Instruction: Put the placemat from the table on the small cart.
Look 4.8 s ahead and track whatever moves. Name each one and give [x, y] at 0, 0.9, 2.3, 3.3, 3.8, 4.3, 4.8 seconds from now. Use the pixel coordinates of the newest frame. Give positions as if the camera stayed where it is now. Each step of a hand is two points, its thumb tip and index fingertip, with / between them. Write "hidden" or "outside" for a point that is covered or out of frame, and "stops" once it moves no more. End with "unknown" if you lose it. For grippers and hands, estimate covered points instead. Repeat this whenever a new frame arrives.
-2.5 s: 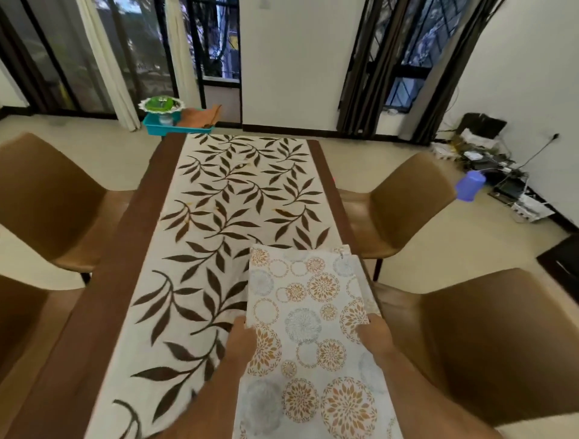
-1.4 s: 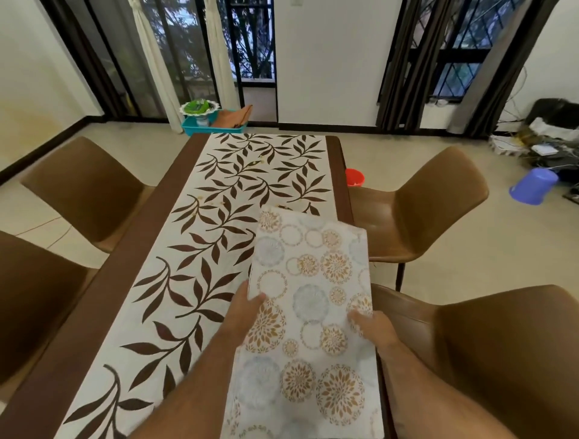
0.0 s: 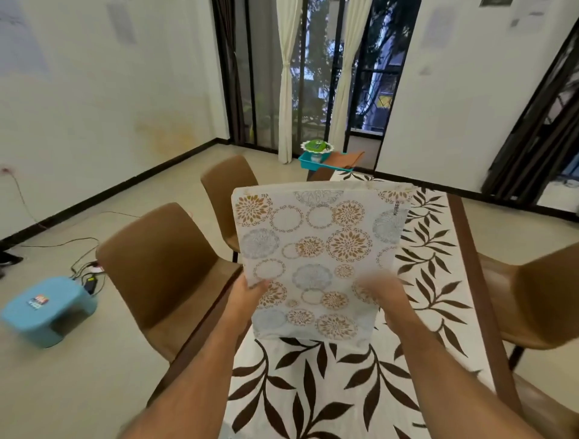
white placemat with circular floral pattern: [317, 265] [49, 266] outside [162, 122] [212, 113] [251, 119] [286, 121]
left hand: [270, 283]/[268, 269] outside outside [145, 127]/[147, 127] [201, 114]/[203, 115] [241, 120]/[244, 120] [276, 120]/[278, 122]
right hand: [360, 285]/[359, 271] [109, 256]/[110, 247] [20, 162]/[25, 158] [179, 129]/[182, 126] [223, 117]/[229, 118] [266, 122]/[266, 120] [302, 121]/[301, 121]

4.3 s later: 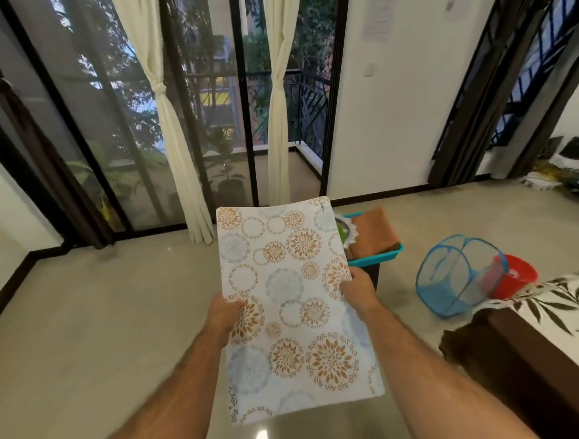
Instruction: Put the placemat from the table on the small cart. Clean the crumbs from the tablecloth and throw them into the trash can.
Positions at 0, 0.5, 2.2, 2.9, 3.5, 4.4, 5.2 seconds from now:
white placemat with circular floral pattern: [289, 294] [318, 230] [327, 229] [328, 222] [332, 213] hidden hidden
left hand: [244, 303]/[244, 292] [281, 231]/[282, 231] [304, 231]/[296, 231] [303, 225]/[290, 224] [337, 205]/[332, 202] [505, 246]/[507, 247] outside
right hand: [340, 283]/[335, 278] [359, 222]/[354, 220] [353, 222]/[349, 223] [352, 215]/[353, 212] [384, 218]/[387, 220] [563, 281]/[572, 288] outside

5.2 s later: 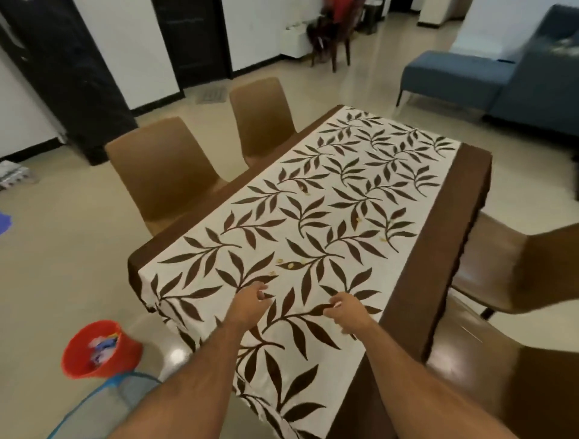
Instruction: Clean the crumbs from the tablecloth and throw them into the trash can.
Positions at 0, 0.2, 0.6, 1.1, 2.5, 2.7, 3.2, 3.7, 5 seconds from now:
yellow food crumbs: [286, 266] [286, 266] [286, 266] [286, 266] [258, 259] [256, 259] [258, 259] [255, 253] [249, 249]
left hand: [271, 299]/[267, 285] [270, 285]/[266, 270] [277, 269]/[280, 257] [265, 252]/[271, 254] [257, 242]/[267, 250] [255, 243]/[264, 251] [257, 242]/[267, 251] [254, 238]/[264, 246] [246, 234]/[258, 242]
right hand: [325, 310]/[331, 301] [327, 302]/[333, 294] [313, 280]/[321, 276] [293, 264]/[292, 264] [279, 258]/[283, 260] [275, 255]/[273, 256] [307, 258]/[311, 260] [303, 259]/[309, 255] [264, 240]/[267, 240]

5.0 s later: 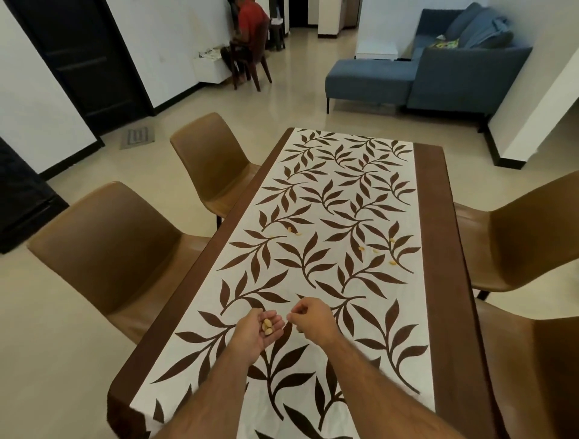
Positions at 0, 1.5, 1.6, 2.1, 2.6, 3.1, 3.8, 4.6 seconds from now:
yellow food crumbs: [268, 327] [210, 276] [212, 270] [217, 260] [205, 238] [211, 219] hidden hidden
left hand: [262, 313]/[277, 316] [210, 263]/[220, 272] [213, 258]/[223, 267] [219, 246]/[228, 258] [208, 226]/[213, 236] [213, 208]/[216, 216] [268, 225]/[271, 222] [273, 233]/[269, 235]
right hand: [287, 314]/[290, 313] [241, 281]/[242, 283] [242, 280]/[244, 282] [241, 274]/[247, 275] [224, 257]/[229, 259] [232, 233]/[240, 233] [291, 231]/[298, 227] [300, 231]/[303, 232]

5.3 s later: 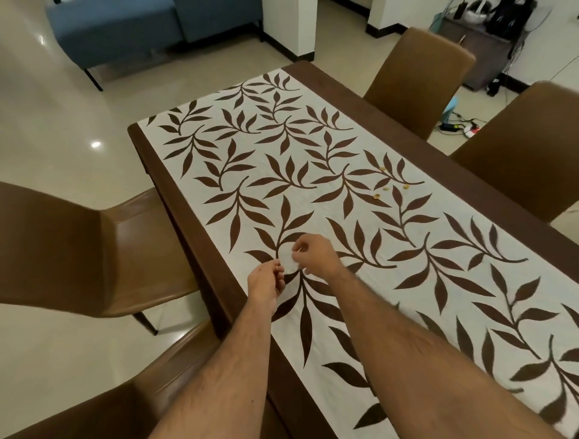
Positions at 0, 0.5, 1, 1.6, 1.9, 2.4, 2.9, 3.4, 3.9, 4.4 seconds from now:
yellow food crumbs: hidden [298, 316] [354, 346] [382, 349] [416, 323] [478, 291] [455, 259] [462, 256] [444, 242] [444, 229]
left hand: [276, 268]/[282, 266] [297, 308]/[309, 301] [353, 332]/[367, 323] [373, 328]/[389, 325] [406, 307]/[419, 298] [463, 275]/[478, 270] [441, 244]/[454, 240] [448, 243]/[455, 239] [432, 234]/[437, 227] [430, 224]/[435, 217]
right hand: [295, 254]/[293, 251] [305, 299]/[296, 301] [386, 347]/[380, 329] [408, 336]/[400, 326] [446, 300]/[445, 293] [505, 247]/[506, 249] [494, 220]/[490, 219] [478, 202]/[473, 200] [433, 184]/[423, 181] [406, 182]/[405, 185]

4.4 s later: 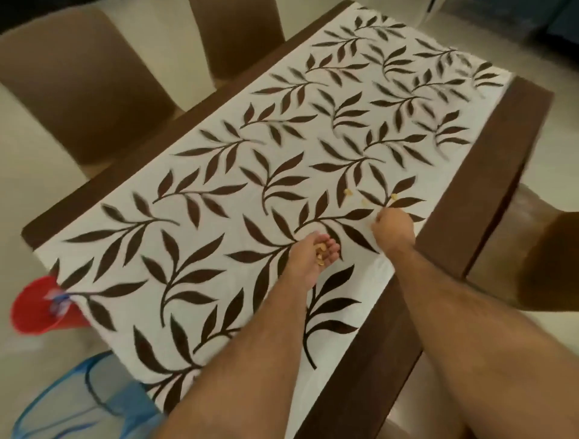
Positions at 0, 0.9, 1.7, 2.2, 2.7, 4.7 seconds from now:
yellow food crumbs: [320, 254] [321, 244] [333, 228] [325, 226] [311, 232] outside
left hand: [319, 235]/[331, 240] [319, 230]/[330, 231] [330, 215]/[341, 216] [319, 212]/[331, 213] [305, 218]/[318, 218] outside
right hand: [383, 222]/[382, 227] [387, 200]/[390, 194] [355, 194]/[353, 195] [338, 202]/[338, 202] [349, 191]/[350, 191] unknown

